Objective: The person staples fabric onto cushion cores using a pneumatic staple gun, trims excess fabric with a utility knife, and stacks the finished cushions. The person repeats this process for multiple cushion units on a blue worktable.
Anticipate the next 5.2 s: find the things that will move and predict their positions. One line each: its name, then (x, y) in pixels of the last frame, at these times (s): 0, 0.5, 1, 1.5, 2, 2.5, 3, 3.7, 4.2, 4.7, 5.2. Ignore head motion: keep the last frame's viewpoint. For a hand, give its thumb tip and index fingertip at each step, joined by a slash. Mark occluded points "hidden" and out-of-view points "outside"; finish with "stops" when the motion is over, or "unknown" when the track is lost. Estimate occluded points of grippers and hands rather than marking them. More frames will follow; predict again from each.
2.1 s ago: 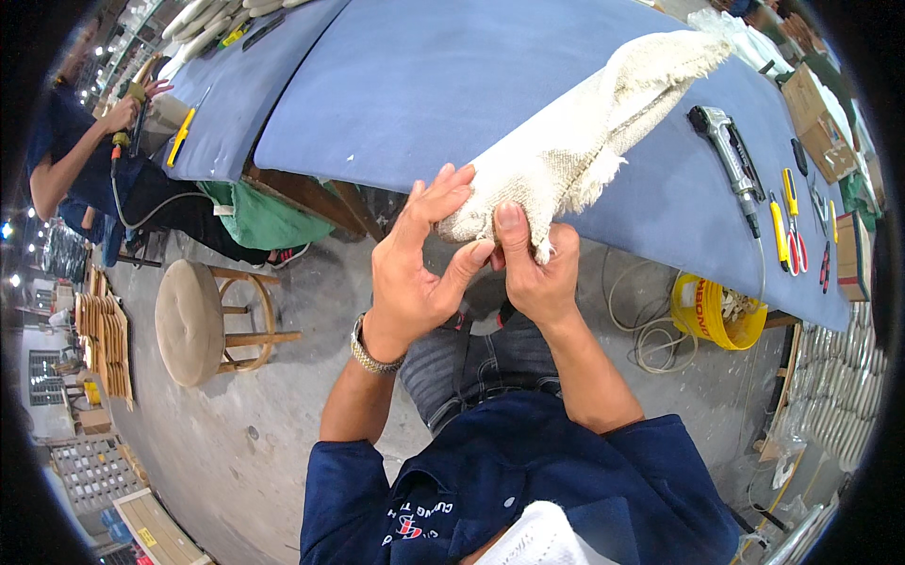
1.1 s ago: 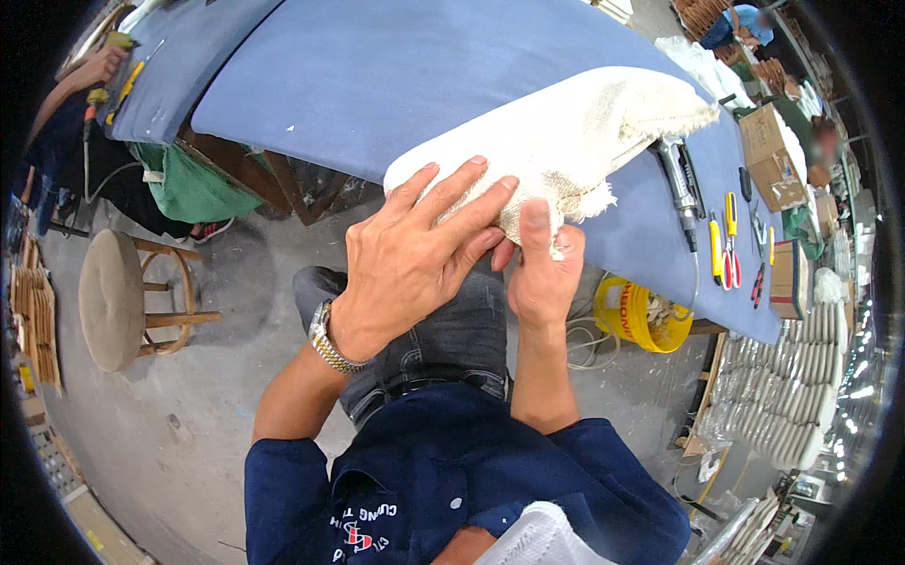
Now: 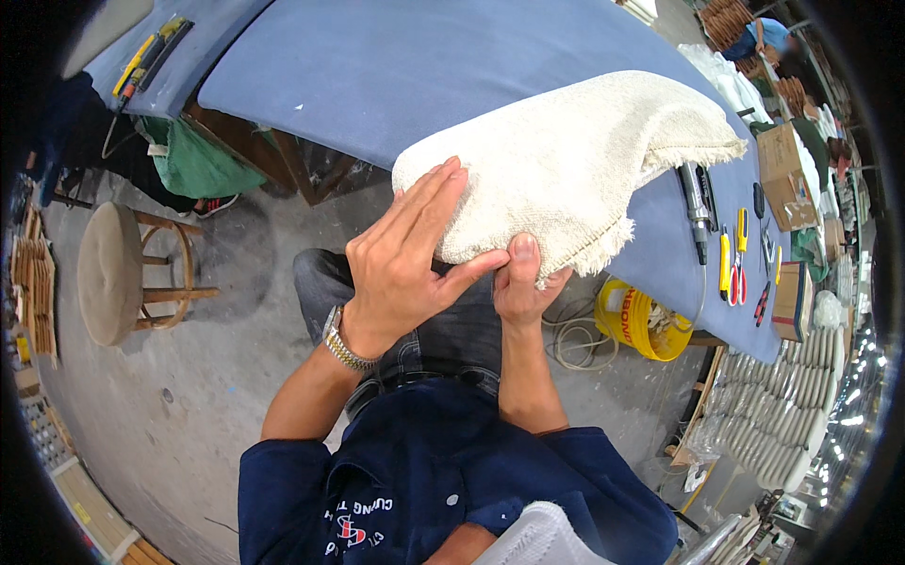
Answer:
cream cushion with frayed fabric edge: (563, 167) (560, 113) (498, 131) (491, 169) (473, 173) (441, 162) (423, 149) (299, 364) (275, 447) outside outside
left hand: (503, 257)/(462, 169) (463, 178)/(423, 120) (392, 181)/(358, 95) (339, 139)/(405, 102) (356, 35)/(375, 62) (369, 5)/(371, 21) (375, 10)/(383, 28) (307, 144)/(395, 172) (380, 479)/(369, 455) outside (322, 406)/(310, 404)
right hand: (517, 234)/(503, 247) (480, 154)/(463, 176) (400, 155)/(422, 170) (663, 203)/(625, 192) (667, 185)/(638, 205) (591, 227)/(584, 220) (540, 250)/(539, 260) (172, 543)/outside (191, 517)/(206, 509) outside outside

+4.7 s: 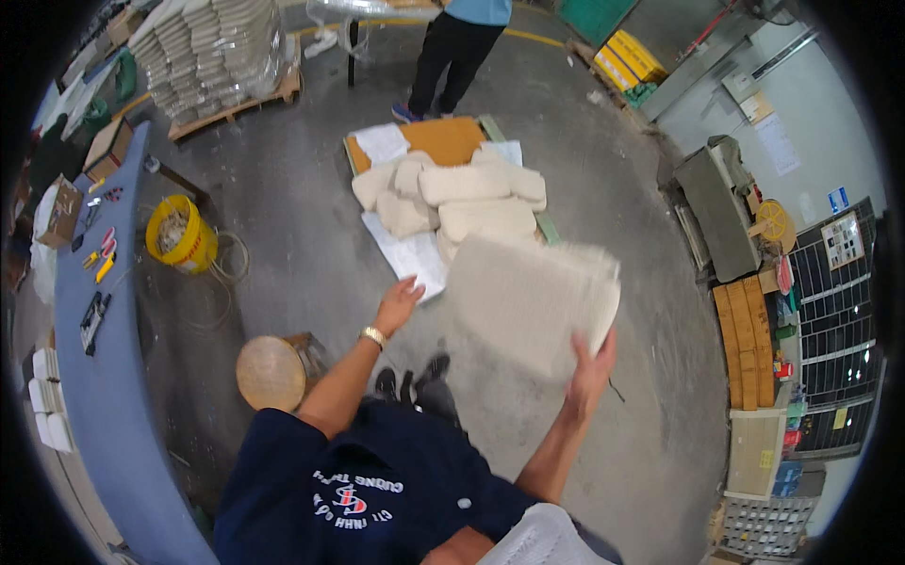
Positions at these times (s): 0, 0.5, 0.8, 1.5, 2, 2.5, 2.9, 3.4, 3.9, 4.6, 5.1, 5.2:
cream cushion with frayed fabric edge: (530, 299) (505, 182) (492, 184) hidden hidden hidden hidden hidden hidden hidden hidden hidden
left hand: (422, 287)/(414, 279) (318, 428)/(327, 434) (405, 487)/(407, 491) (430, 490)/(430, 487) (362, 497)/(363, 495) outside unknown
right hand: (576, 334)/(598, 313) (493, 228)/(497, 197) (401, 368)/(403, 369) (426, 431)/(425, 425) (283, 446)/(285, 447) (145, 408)/(138, 397) (156, 396)/(149, 377) (155, 398)/(147, 376) (148, 410)/(136, 395) (123, 347)/(119, 343) (120, 320)/(116, 306) (115, 318)/(113, 304)

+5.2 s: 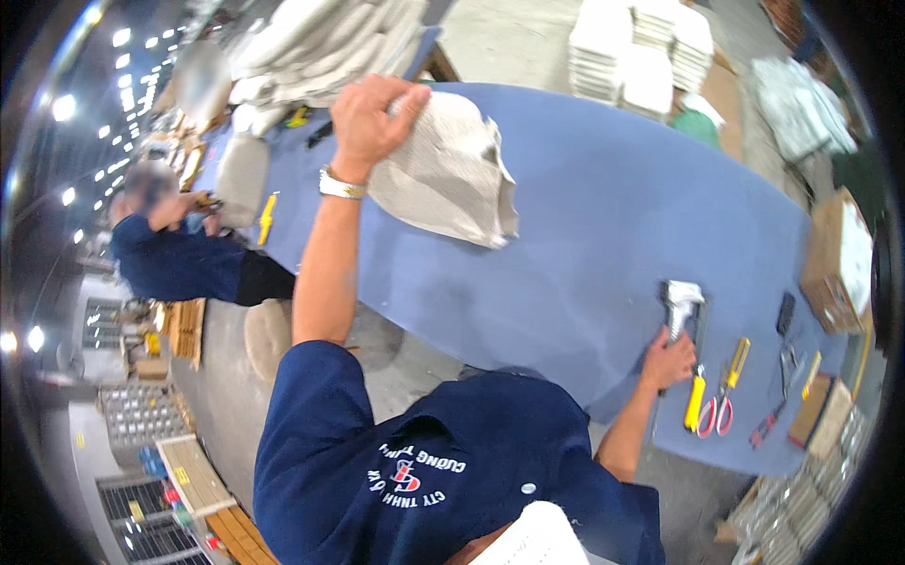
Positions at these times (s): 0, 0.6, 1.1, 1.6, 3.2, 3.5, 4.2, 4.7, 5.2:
beige cushion with loose open fabric cover: (441, 169) (395, 275) (497, 306) (640, 288) (499, 289) (556, 288) (564, 273) (566, 242) (574, 243)
left hand: (424, 92)/(415, 92) (344, 187)/(353, 210) (467, 250)/(445, 202) (540, 332)/(529, 290) (545, 129)/(562, 170) (638, 185)/(635, 198) (628, 193)/(642, 198) (610, 197)/(615, 197) (595, 198)/(601, 210)
right hand: (666, 331)/(685, 334) (569, 278)/(584, 249) (515, 335)/(545, 268) (735, 283)/(721, 253) (557, 196)/(533, 203) (628, 196)/(610, 209) (598, 214)/(605, 230) (614, 204)/(604, 224) (584, 226)/(591, 233)

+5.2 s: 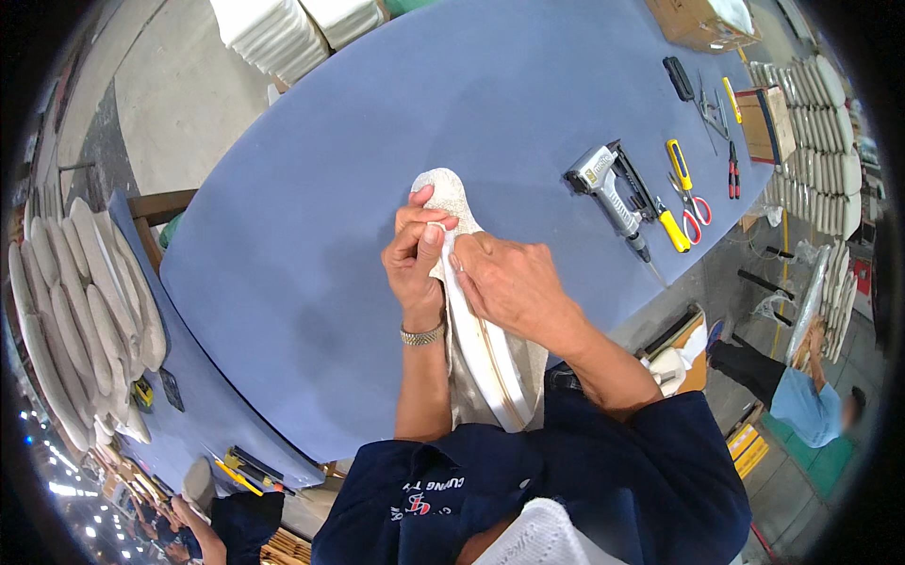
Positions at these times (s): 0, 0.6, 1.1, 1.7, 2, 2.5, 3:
beige cushion with loose open fabric cover: (481, 314) (466, 306) (464, 303) (461, 299) (458, 290) (448, 278) (449, 288)
silver pneumatic staple gun: (612, 192) (612, 192) (613, 181) (555, 224) (540, 236) (537, 222) (518, 224)
left hand: (437, 222)/(454, 221) (461, 204)/(457, 154) (470, 210)/(456, 144) (464, 226)/(457, 149) (468, 223)/(457, 148) (468, 222)/(452, 149) (448, 140)/(473, 178)
right hand: (460, 264)/(474, 261) (515, 241)/(521, 226) (612, 200)/(623, 157) (554, 256)/(518, 176) (551, 268)/(502, 187) (540, 266)/(495, 175) (515, 252)/(479, 182)

